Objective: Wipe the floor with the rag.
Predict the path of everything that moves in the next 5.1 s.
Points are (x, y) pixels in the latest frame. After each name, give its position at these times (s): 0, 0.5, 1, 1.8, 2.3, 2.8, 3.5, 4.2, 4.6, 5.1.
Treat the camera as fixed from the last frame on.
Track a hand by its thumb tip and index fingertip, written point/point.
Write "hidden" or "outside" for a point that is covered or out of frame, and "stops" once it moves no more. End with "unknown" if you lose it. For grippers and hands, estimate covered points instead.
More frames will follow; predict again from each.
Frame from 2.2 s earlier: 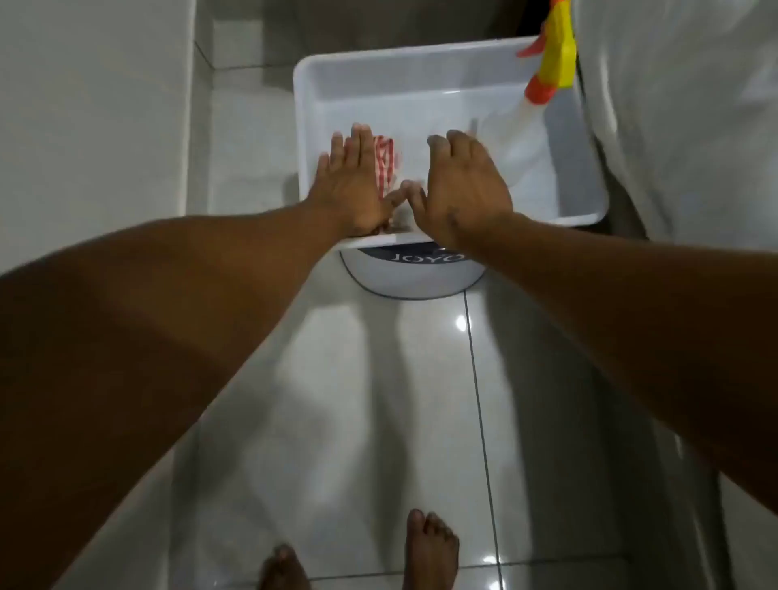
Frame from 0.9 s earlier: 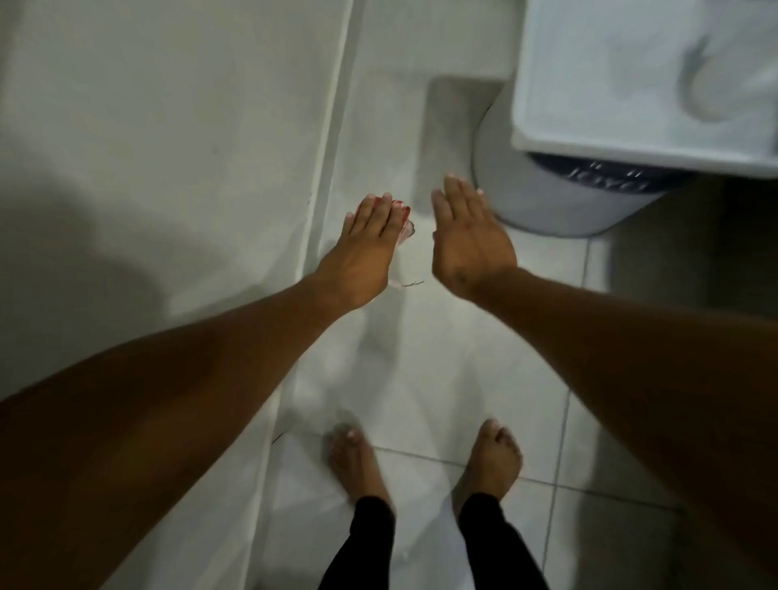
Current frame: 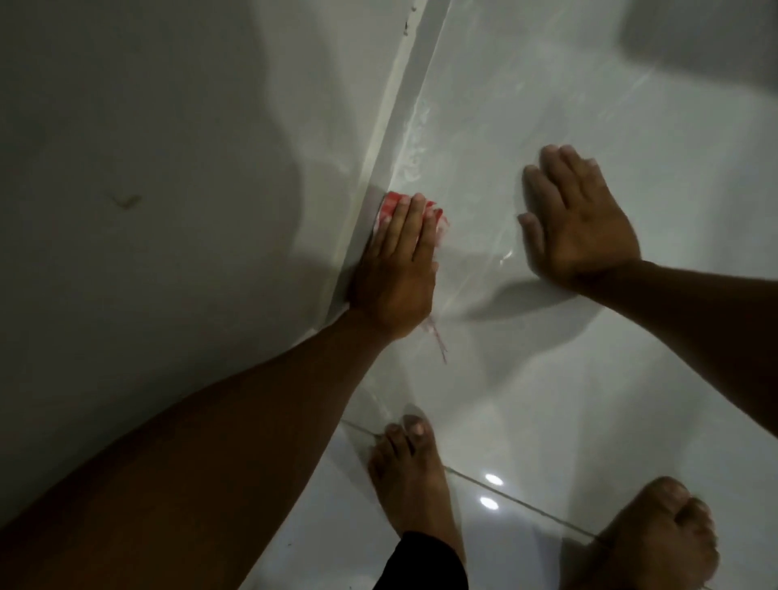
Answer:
red and white rag: (411, 221) (418, 224) (433, 159) (452, 102) (456, 91) (488, 87) (443, 129) outside (437, 146) outside
left hand: (433, 263)/(427, 210) (432, 258)/(431, 211) (447, 185)/(448, 139) (455, 142)/(472, 82) (464, 138)/(473, 73) (489, 127)/(504, 67) (459, 174)/(460, 106) (502, 37)/outside (447, 198)/(443, 131) (501, 35)/outside

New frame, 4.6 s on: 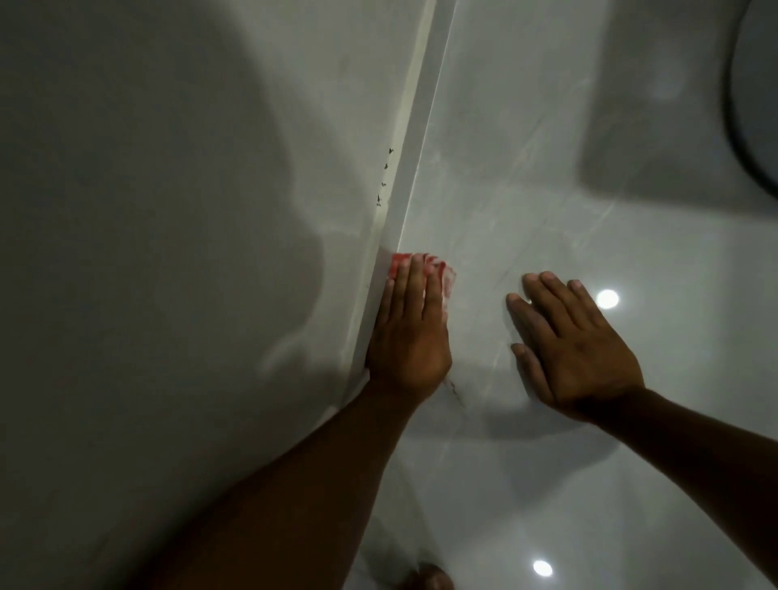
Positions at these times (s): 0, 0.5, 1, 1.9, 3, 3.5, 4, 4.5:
red and white rag: (421, 277) (455, 125) (451, 139) (471, 84) (474, 49) (409, 328) (439, 197) (418, 291)
left hand: (436, 324)/(423, 267) (466, 179)/(464, 108) (479, 174)/(460, 121) (473, 135)/(483, 66) (496, 105)/(484, 31) (426, 359)/(421, 322) (439, 248)/(455, 185) (428, 328)/(432, 279)

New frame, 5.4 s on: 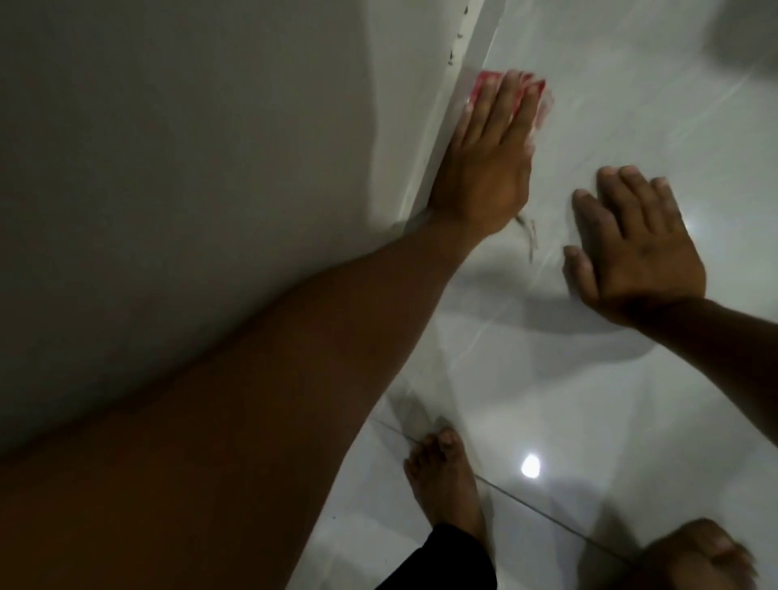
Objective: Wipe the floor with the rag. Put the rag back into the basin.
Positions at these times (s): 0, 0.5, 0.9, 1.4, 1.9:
red and white rag: (508, 102) (482, 176) (492, 187) hidden hidden
left hand: (524, 146)/(528, 90) (472, 237)/(496, 170) (502, 223)/(536, 140) unknown
right hand: (575, 245)/(594, 188) (576, 248)/(593, 190) (684, 221)/(664, 139) unknown

